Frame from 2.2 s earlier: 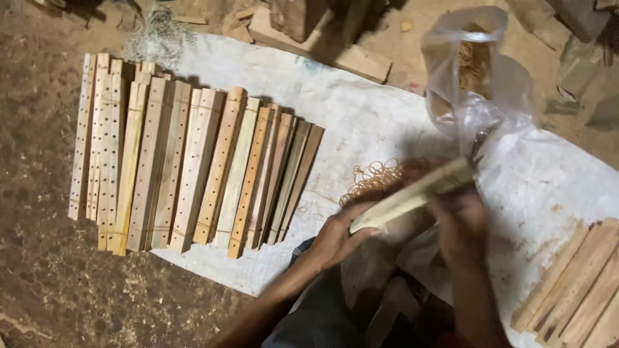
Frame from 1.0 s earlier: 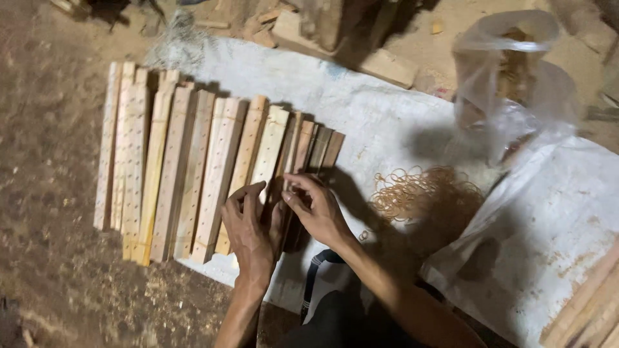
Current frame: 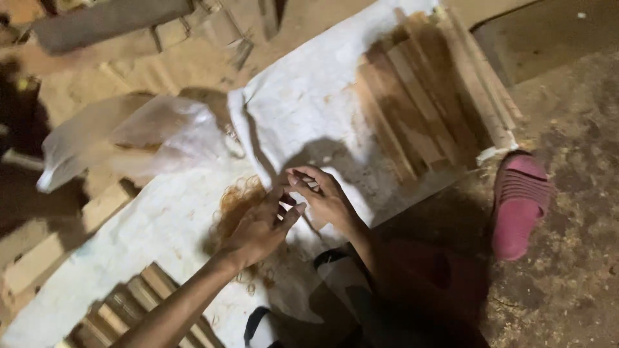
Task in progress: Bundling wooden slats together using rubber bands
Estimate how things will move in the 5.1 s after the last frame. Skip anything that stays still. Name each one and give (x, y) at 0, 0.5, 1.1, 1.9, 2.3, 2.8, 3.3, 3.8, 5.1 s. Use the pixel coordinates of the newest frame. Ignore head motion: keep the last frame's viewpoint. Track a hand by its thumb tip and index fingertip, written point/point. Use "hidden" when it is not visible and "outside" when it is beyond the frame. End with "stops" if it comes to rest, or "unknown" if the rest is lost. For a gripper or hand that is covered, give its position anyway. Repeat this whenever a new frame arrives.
pile of loose wooden slats: (435, 97) (435, 97) (413, 93) (406, 97) (386, 119) (364, 122) (347, 132) (354, 126) (342, 128)
left hand: (301, 203)/(294, 195) (407, 137)/(396, 139) (441, 125)/(404, 122) (435, 115)/(412, 134) (379, 141)/(363, 159) (342, 155)/(309, 156) (380, 144)/(343, 126) (382, 142)/(345, 125) (348, 174)/(338, 149)
right hand: (288, 179)/(286, 171) (403, 129)/(412, 117) (471, 90)/(502, 74) (470, 77)/(466, 76) (388, 124)/(416, 102) (408, 112)/(432, 101) (454, 99)/(468, 99) (409, 118)/(435, 101) (337, 155)/(352, 123)

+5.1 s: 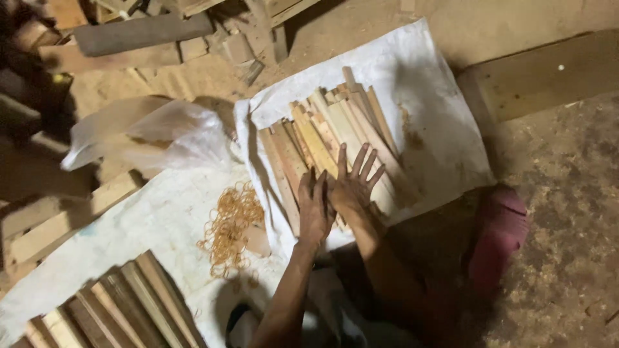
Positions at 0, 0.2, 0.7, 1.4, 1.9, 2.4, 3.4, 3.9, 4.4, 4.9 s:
pile of loose wooden slats: (334, 150) (335, 150) (340, 166) (333, 210) stops
bunch of tan drilled slats: hidden hidden (312, 169) (313, 198) (310, 206) (273, 260) (254, 229) (271, 260) (269, 263) (278, 259)
left hand: (334, 196)/(327, 171) (329, 206)/(323, 180) (311, 213)/(304, 197) (250, 270)/(239, 249) (232, 298)/(215, 274) (276, 264)/(266, 231) (257, 261)/(261, 260) (279, 297)/(288, 293) (280, 295)/(290, 291) (287, 293)/(295, 292)
right hand: (327, 176)/(344, 146) (332, 172)/(348, 143) (324, 219)/(323, 195) (328, 218)/(328, 207) (353, 238)/(341, 214) (325, 268)/(319, 251) (281, 206)/(279, 199) (310, 249)/(308, 238) (311, 245)/(311, 232) (309, 245)/(316, 226)

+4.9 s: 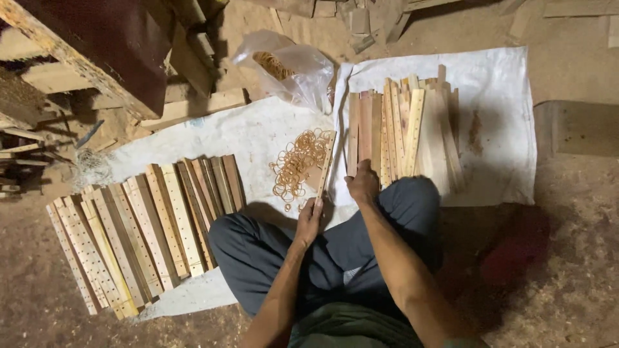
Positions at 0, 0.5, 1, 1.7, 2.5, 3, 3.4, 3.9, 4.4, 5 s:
bunch of tan drilled slats: (325, 170) (314, 177) (318, 187) (309, 208) (299, 209) (291, 224) (279, 231) (275, 213) (278, 208) (279, 207)
left hand: (319, 200)/(324, 205) (315, 203)/(319, 208) (324, 211)/(326, 210) (315, 228)/(317, 221) (306, 222)/(307, 217) (289, 202)/(289, 214) (278, 218)/(279, 234) (290, 209)/(285, 222) (295, 203)/(289, 210) (290, 205)/(287, 206)
right hand: (347, 178)/(359, 166) (340, 205)/(347, 193) (330, 238)/(329, 222) (317, 259)/(321, 230) (311, 269)/(314, 235) (311, 269)/(310, 247) (308, 256)/(309, 235) (310, 195)/(308, 189) (296, 167)/(296, 166) (299, 171)/(301, 168)

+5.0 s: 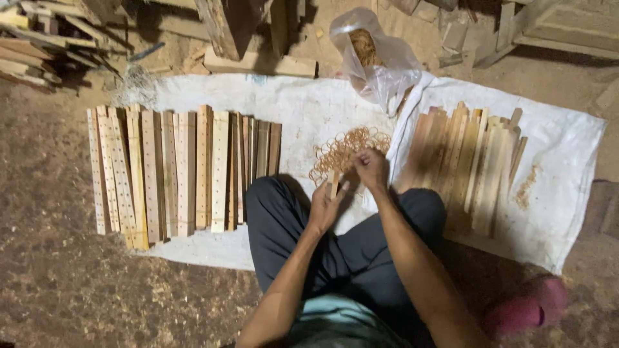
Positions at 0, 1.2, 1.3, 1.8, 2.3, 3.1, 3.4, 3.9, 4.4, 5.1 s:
bunch of tan drilled slats: (335, 186) (355, 220) (363, 221) (348, 214) (360, 225) (336, 208) (357, 200) (348, 211) (340, 211) (346, 208)
orange rubber band: (356, 161) (388, 215) (387, 217) (370, 228) (386, 221) (274, 197) (331, 201) hidden hidden hidden
left hand: (347, 186)/(342, 187) (373, 218)/(370, 198) (376, 221)/(373, 198) (367, 206)/(362, 201) (378, 224)/(373, 200) (285, 184)/(303, 189) (331, 205)/(346, 225) (361, 215)/(357, 199) (356, 204)/(349, 207) (356, 207)/(351, 201)
right hand: (355, 158)/(358, 155) (395, 225)/(394, 225) (393, 226)/(392, 226) (403, 251)/(392, 252) (376, 232)/(388, 201) (398, 229)/(410, 205) (382, 211)/(395, 189) (345, 217)/(343, 196) (354, 173)/(354, 169) (342, 167)/(345, 166)

